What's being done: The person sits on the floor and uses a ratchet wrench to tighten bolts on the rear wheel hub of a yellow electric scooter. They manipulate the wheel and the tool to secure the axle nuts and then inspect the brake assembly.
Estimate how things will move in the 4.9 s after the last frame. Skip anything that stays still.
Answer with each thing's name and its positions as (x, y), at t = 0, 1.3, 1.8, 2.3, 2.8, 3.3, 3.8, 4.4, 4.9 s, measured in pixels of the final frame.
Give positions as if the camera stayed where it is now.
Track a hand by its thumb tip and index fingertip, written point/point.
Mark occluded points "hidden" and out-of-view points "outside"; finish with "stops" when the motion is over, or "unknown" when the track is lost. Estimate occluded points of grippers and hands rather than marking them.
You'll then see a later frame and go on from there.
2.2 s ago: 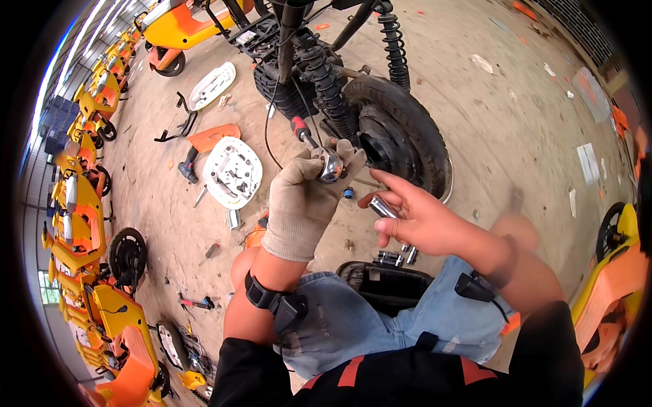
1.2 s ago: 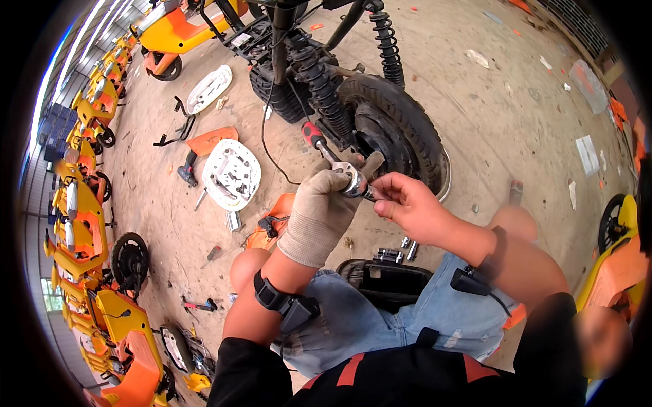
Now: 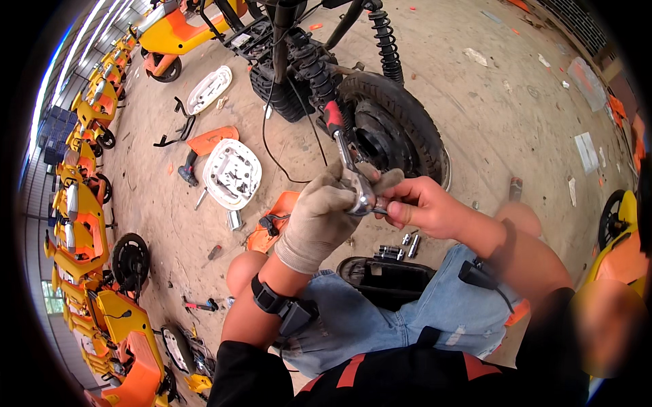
red-handled ratchet wrench: (344, 154) (379, 185) (379, 187) (367, 209) (362, 207) (365, 215) (354, 225) (359, 219) (356, 219)
chrome deep socket: (382, 207) (416, 194) (408, 185) (398, 171) (385, 176) (375, 180) (368, 183) (358, 174) (354, 176)
left hand: (351, 201)/(367, 153) (362, 173)/(374, 191) (366, 162)/(377, 197) (367, 158)/(383, 200) (360, 154)/(378, 196) (366, 167)/(385, 202) (349, 178)/(353, 198) (345, 172)/(357, 192) (339, 178)/(353, 197)
right hand: (386, 209)/(375, 214) (406, 162)/(393, 204) (405, 154)/(403, 195) (394, 166)/(407, 182) (387, 169)/(396, 178) (389, 157)/(399, 194) (409, 107)/(433, 84) (398, 117)/(417, 104) (396, 116)/(417, 104)

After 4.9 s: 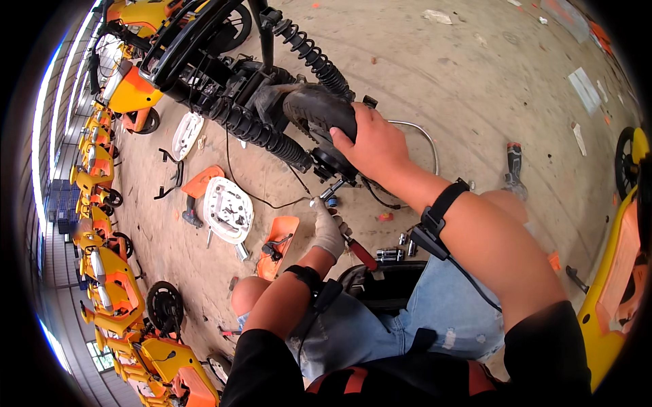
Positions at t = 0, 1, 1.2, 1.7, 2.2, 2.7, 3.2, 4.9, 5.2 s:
red-handled ratchet wrench: (342, 233) (337, 232) (348, 235) (353, 234) (347, 233) (358, 236) (349, 214) (345, 208) (360, 226)
left hand: (315, 197)/(334, 212) (328, 202)/(328, 214) (329, 202)/(338, 216) (337, 204)/(343, 214) (341, 208)/(341, 212) (341, 209)/(336, 220) (341, 196)/(342, 199) (337, 194)/(339, 194) (353, 231)/(353, 227)

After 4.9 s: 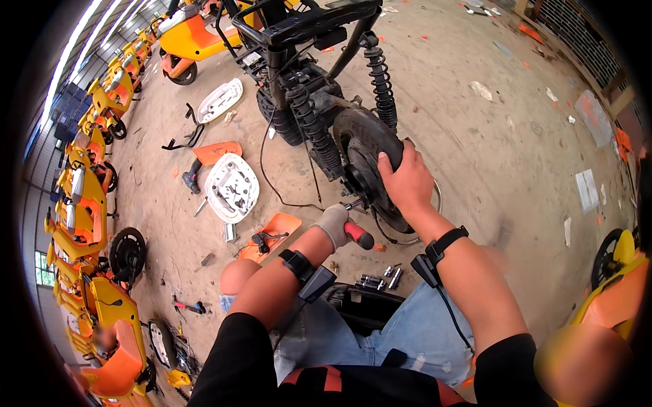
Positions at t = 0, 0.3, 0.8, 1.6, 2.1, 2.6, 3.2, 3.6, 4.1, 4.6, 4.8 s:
red-handled ratchet wrench: (349, 226) (355, 248) (354, 262) (345, 237) (342, 207) (353, 243) (352, 251) (357, 255) (356, 237) (341, 204) (354, 229)
chrome deep socket: (350, 206) (345, 212) (341, 221) (342, 209) (344, 210) (347, 212) (344, 214) (343, 216) (345, 214) (351, 208) (353, 205)
left hand: (347, 212)/(349, 212) (347, 249)/(348, 246) (345, 256)/(339, 255) (351, 228)/(351, 231) (342, 195)/(341, 201) (360, 230)/(357, 232) (362, 245)/(357, 247) (362, 252)/(346, 247) (366, 242)/(366, 240) (342, 191)/(339, 197) (359, 212)/(355, 216)

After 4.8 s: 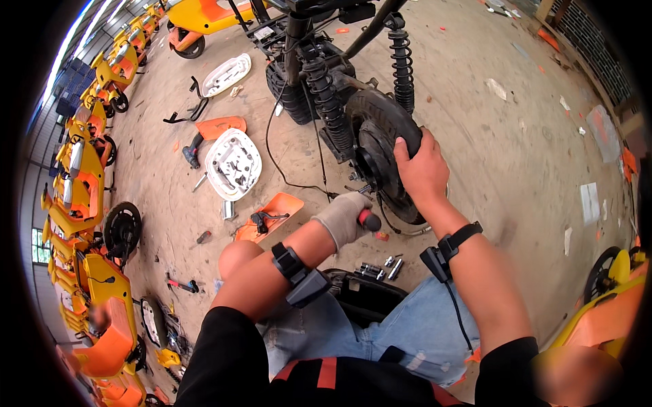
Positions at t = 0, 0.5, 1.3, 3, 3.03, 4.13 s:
red-handled ratchet wrench: (363, 216) (354, 236) stops
chrome deep socket: (364, 190) (350, 199) stops
left hand: (369, 198)/(364, 202) (360, 241)/(360, 240) (364, 233)/(356, 234) stops

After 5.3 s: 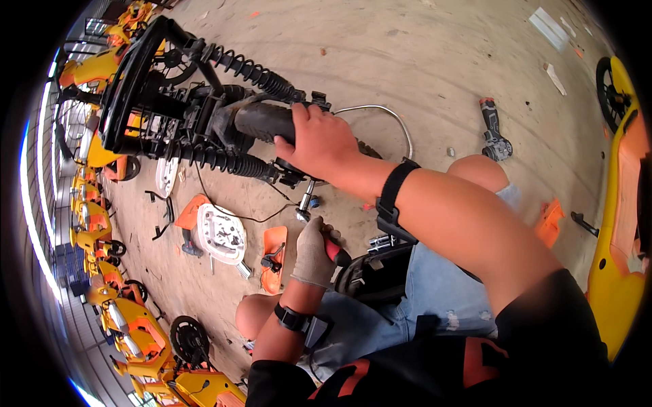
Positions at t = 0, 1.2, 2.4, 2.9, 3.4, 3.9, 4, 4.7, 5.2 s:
red-handled ratchet wrench: (323, 238) (317, 225) (286, 235) (290, 251) (320, 234) (330, 217) (333, 216) (309, 239) (338, 241)
left hand: (320, 218)/(325, 225) (308, 210)/(310, 205) (288, 218)/(291, 214) (286, 208)/(290, 201) (308, 144)/(310, 134) (317, 123)/(319, 113) (317, 122)/(319, 110) (293, 147)/(288, 140) (312, 214)/(304, 217)
right hand: (285, 140)/(303, 113) (286, 136)/(304, 105) (278, 145)/(297, 115) (273, 147)/(294, 117) (273, 146)/(292, 118) (272, 144)/(289, 119) (274, 143)/(288, 121) (269, 141)/(287, 118) (272, 124)/(296, 118)

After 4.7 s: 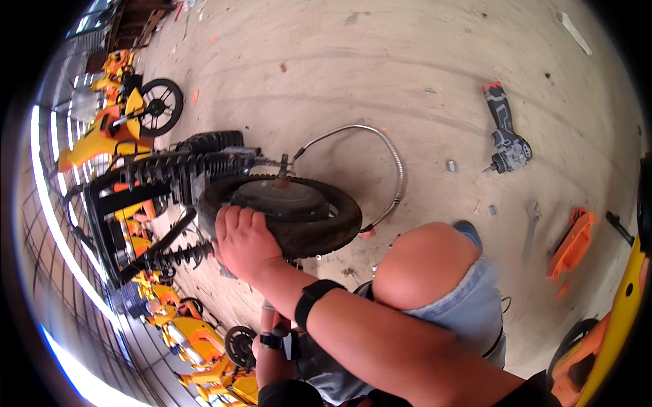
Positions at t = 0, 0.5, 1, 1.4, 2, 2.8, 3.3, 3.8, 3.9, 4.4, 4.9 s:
red-handled ratchet wrench: (279, 319) (341, 273) (327, 270) (321, 276) (312, 280) (302, 294) (298, 295) (303, 287) (303, 289) (298, 297) (287, 312)
chrome deep socket: hidden (307, 241) (296, 246) (289, 259) (283, 264) (275, 273) (272, 276) (277, 272) (277, 275) (272, 285) (266, 302)
left hand: (248, 234)/(245, 222) (311, 251)/(306, 252) (296, 252)/(302, 257) (305, 265)/(308, 263) (308, 275)/(307, 274) (301, 283)/(309, 294) (296, 286)/(305, 295) (299, 283)/(312, 285) (297, 282)/(311, 283) (293, 279)/(295, 289) (186, 289)/(194, 285)
right hand: (224, 238)/(231, 209) (215, 231)/(236, 212) (218, 222)/(236, 195) (221, 220)/(238, 190) (223, 221)/(237, 189) (226, 226)/(238, 196) (231, 232)/(236, 199) (238, 253)/(225, 223) (247, 275)/(234, 250) (307, 302)/(305, 295) (288, 307)/(291, 310)

